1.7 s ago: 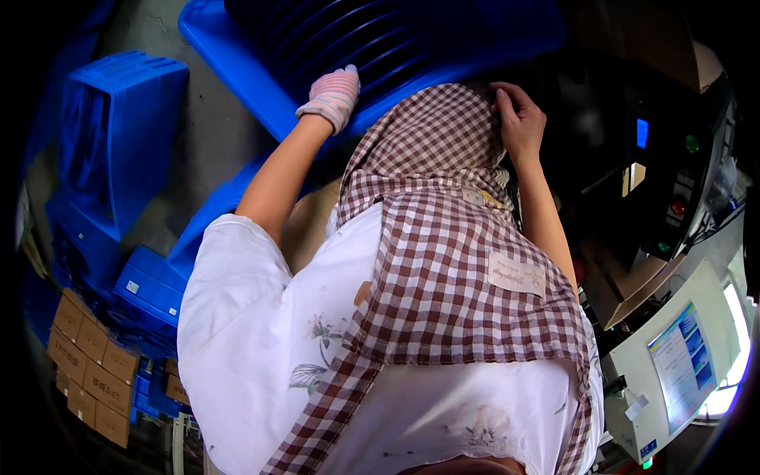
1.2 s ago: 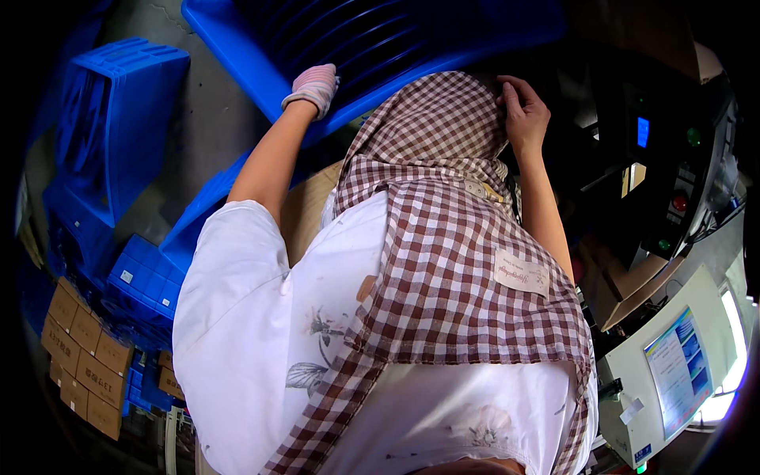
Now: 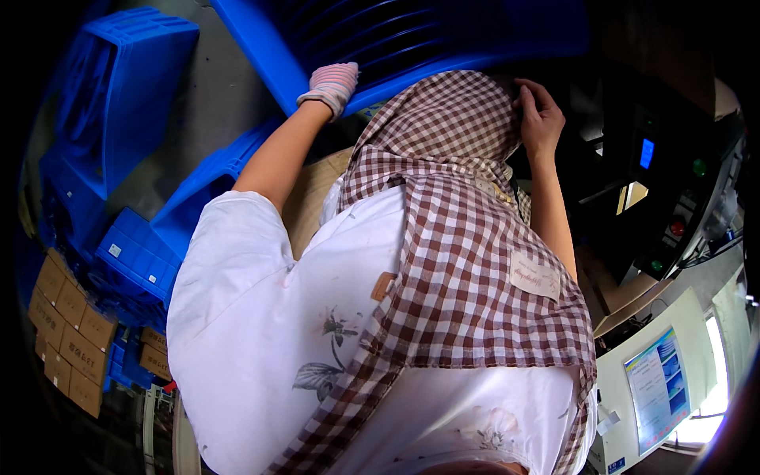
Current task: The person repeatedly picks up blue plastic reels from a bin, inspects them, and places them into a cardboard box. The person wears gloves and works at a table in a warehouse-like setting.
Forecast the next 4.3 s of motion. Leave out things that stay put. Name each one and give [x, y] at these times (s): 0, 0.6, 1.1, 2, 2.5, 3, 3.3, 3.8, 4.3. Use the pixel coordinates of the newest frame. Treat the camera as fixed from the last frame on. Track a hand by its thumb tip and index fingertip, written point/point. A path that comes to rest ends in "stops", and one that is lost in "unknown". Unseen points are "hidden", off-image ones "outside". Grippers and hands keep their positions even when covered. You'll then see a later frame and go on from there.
blue plastic reel: hidden hidden hidden hidden [412, 13] [475, 7] [513, 5] [587, 30] [605, 129]
left hand: [350, 75]/[347, 77] [340, 66]/[345, 58] [344, 63]/[349, 52] [356, 54]/[353, 54] outside unknown
right hand: [524, 87]/[519, 80] [513, 73]/[510, 66] [510, 71]/[507, 63] [509, 72]/[506, 65] outside [610, 6]/outside [650, 59]/[653, 42] [651, 128]/[638, 110] [628, 228]/[620, 200]

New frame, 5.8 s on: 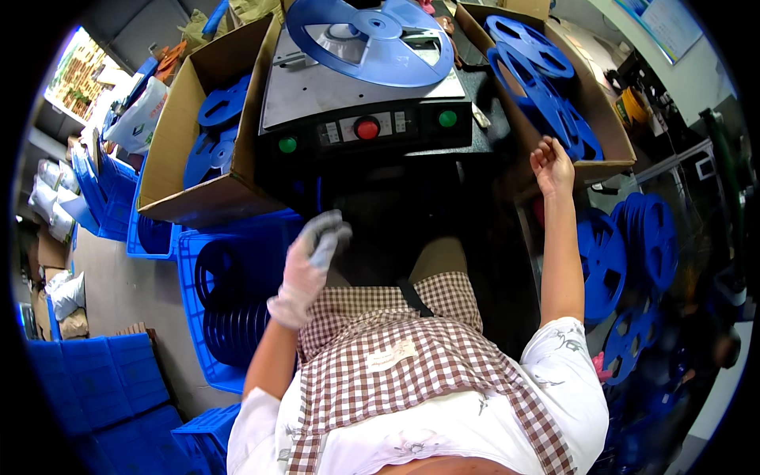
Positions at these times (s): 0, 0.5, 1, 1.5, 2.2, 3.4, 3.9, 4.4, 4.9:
blue plastic reel half: [373, 30] [376, 32] [453, 124] [551, 177] [492, 140] [461, 148] [343, 243] [385, 217] [344, 244]
blue plastic reel half: hidden hidden hidden hidden hidden [120, 128] [349, 227] [283, 203] [297, 229]
left hand: [335, 234]/[339, 218] [324, 74]/[330, 62] [509, 193]/[531, 185] [267, 227]/[278, 216] [222, 194]/[222, 183] [144, 134]/[148, 120] [417, 314]/[416, 248] [306, 245]/[303, 213] [319, 243]/[315, 202]
right hand: [554, 139]/[543, 138] [500, 136]/[487, 130] [464, 123]/[491, 78] [582, 198]/[549, 169] [541, 168]/[502, 133] [492, 207]/[440, 160] [405, 227]/[380, 198] [369, 229]/[373, 171] [341, 231]/[350, 174]

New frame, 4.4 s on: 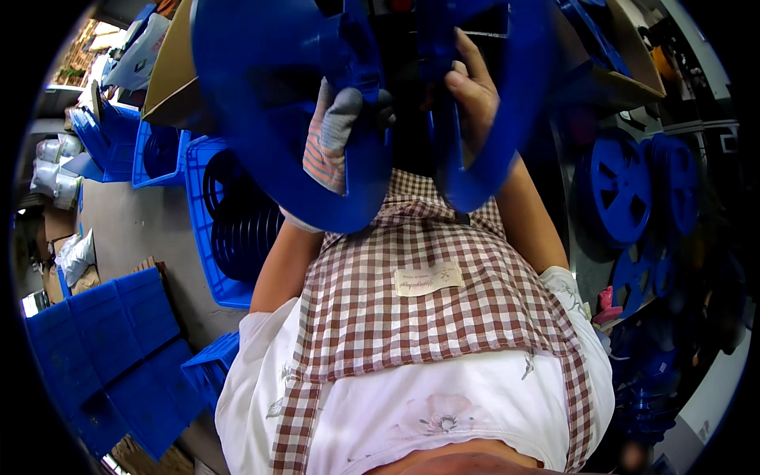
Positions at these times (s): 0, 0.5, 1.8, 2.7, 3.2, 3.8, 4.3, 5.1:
blue plastic reel half: [469, 65] [416, 92] outside outside outside outside outside outside
blue plastic reel half: [321, 71] [338, 95] outside outside outside outside outside [422, 27]
left hand: [350, 111]/[343, 84] [372, 101]/[363, 66] outside [319, 16]/outside [289, 124]/[277, 104] [306, 247]/[297, 241] [309, 236]/[299, 229] [319, 255]/[312, 246]
right hand: [444, 79]/[442, 31] [408, 80]/[417, 27] unknown

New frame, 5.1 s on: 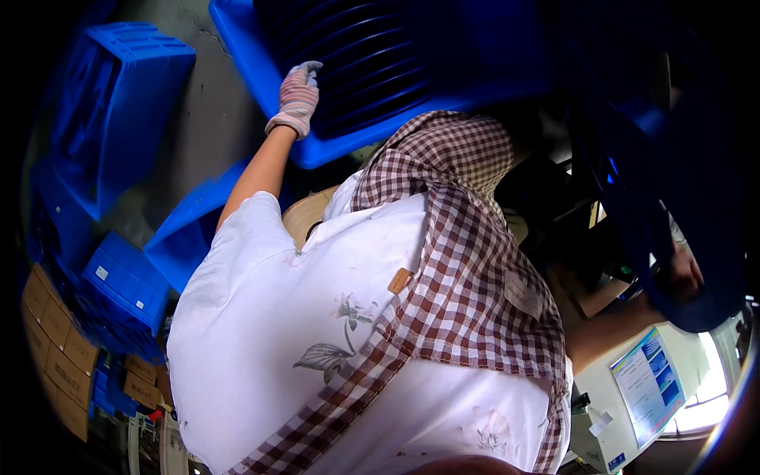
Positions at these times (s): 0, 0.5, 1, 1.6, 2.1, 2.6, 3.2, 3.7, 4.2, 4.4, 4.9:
blue plastic reel: [636, 321] [636, 321] [636, 321] [636, 321] [636, 321] [636, 321] [636, 321] [636, 321] [636, 321] [639, 296] [633, 322]
blue plastic reel half: [677, 166] [566, 68] [531, 76] [428, 89] [441, 101] [443, 105] hidden hidden hidden hidden hidden
blue plastic reel half: [623, 166] [539, 96] [507, 104] [426, 133] [436, 136] [441, 134] hidden hidden hidden hidden hidden
left hand: [309, 77]/[317, 63] [319, 87]/[330, 72] [322, 99]/[340, 84] [322, 95]/[321, 79] [332, 95]/[318, 81] [331, 82]/[304, 81] [314, 44]/[313, 34] [365, 70]/[360, 64] [294, 62]/[292, 52] [305, 40]/[312, 29] [357, 18]/[370, 13]
right hand: [682, 255]/[687, 254] [618, 131]/[615, 113] [589, 115]/[584, 97] [482, 142]/[473, 128] [488, 165]/[484, 151] [488, 162]/[479, 148] [430, 93]/[420, 71] [513, 172]/[514, 157] [581, 236]/[588, 228] [614, 297]/[622, 299] [617, 342]/[618, 343]

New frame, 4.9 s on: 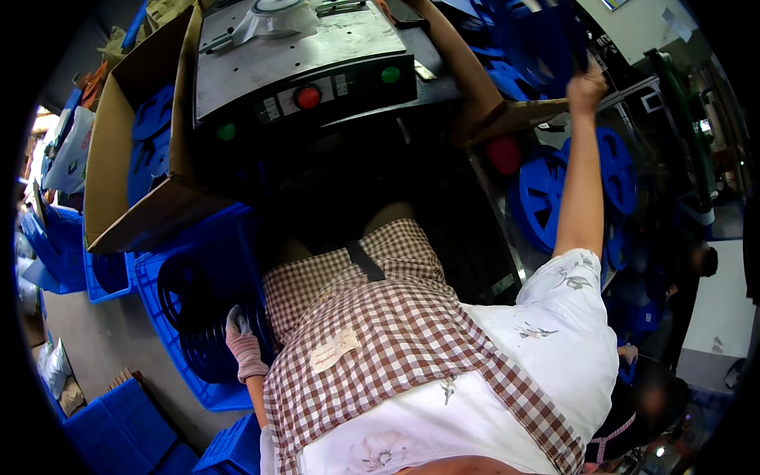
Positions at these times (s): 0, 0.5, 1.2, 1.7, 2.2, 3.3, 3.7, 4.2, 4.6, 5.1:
blue plastic reel: [540, 36] [353, 143] [237, 259] [221, 292] [236, 355] [243, 226] [261, 212] [249, 248] [186, 266] [163, 247]
left hand: [239, 315]/[236, 305] [216, 260]/[241, 231] [211, 354]/[212, 337] [212, 383]/[217, 363] [218, 349]/[215, 332] [235, 313]/[240, 302] [235, 302]/[229, 299] [197, 308]/[184, 315] [206, 312]/[200, 315] [212, 313]/[201, 312]
right hand: [575, 56]/[578, 51] [498, 93]/[473, 89] [269, 196]/[268, 204] [245, 237]/[241, 237] [264, 382]/[241, 416] [234, 213]/[230, 219] [250, 197]/[247, 208] [230, 239]/[228, 248] [151, 275]/[156, 280] [131, 255]/[133, 273]

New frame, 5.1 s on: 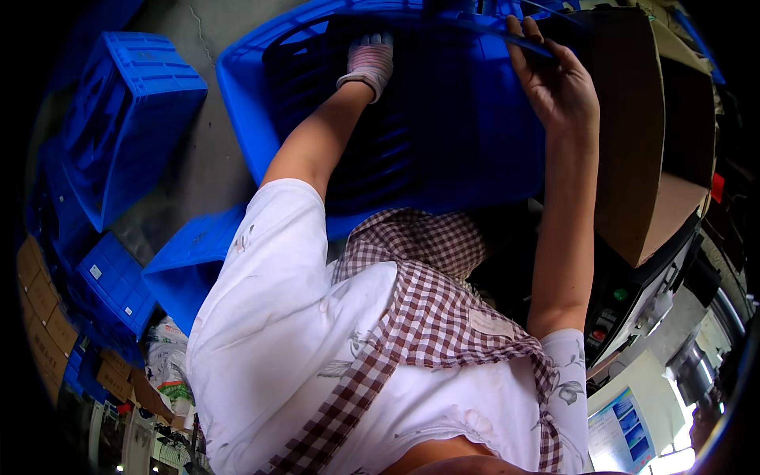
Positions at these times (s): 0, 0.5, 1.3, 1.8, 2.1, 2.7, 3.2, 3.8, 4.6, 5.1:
blue plastic reel: [475, 14] [390, 21] [390, 21] hidden hidden hidden hidden hidden hidden hidden
blue plastic reel half: hidden hidden hidden [493, 418] [470, 398] [479, 445] [491, 429] [519, 351] [517, 279] [518, 284]
blue plastic reel half: hidden hidden hidden hidden hidden [489, 413] [489, 413] [489, 413] [499, 434] [536, 441]
left hand: [381, 57]/[380, 40] [388, 54]/[388, 34] [417, 53]/[413, 36] [481, 186]/[484, 183] [499, 203]/[504, 197] [518, 280]/[517, 277] [511, 321]/[517, 324] [493, 304]/[532, 305] [488, 242]/[514, 233] [484, 255]/[505, 235]
right hand: [555, 43]/[528, 26] [493, 58]/[483, 43] [491, 293]/[493, 281] [511, 372]/[516, 365] [462, 398]/[464, 407] [462, 450]/[476, 433] [469, 435]/[485, 414] [441, 364]/[449, 377] [447, 466]/[444, 456] outside/[488, 467]

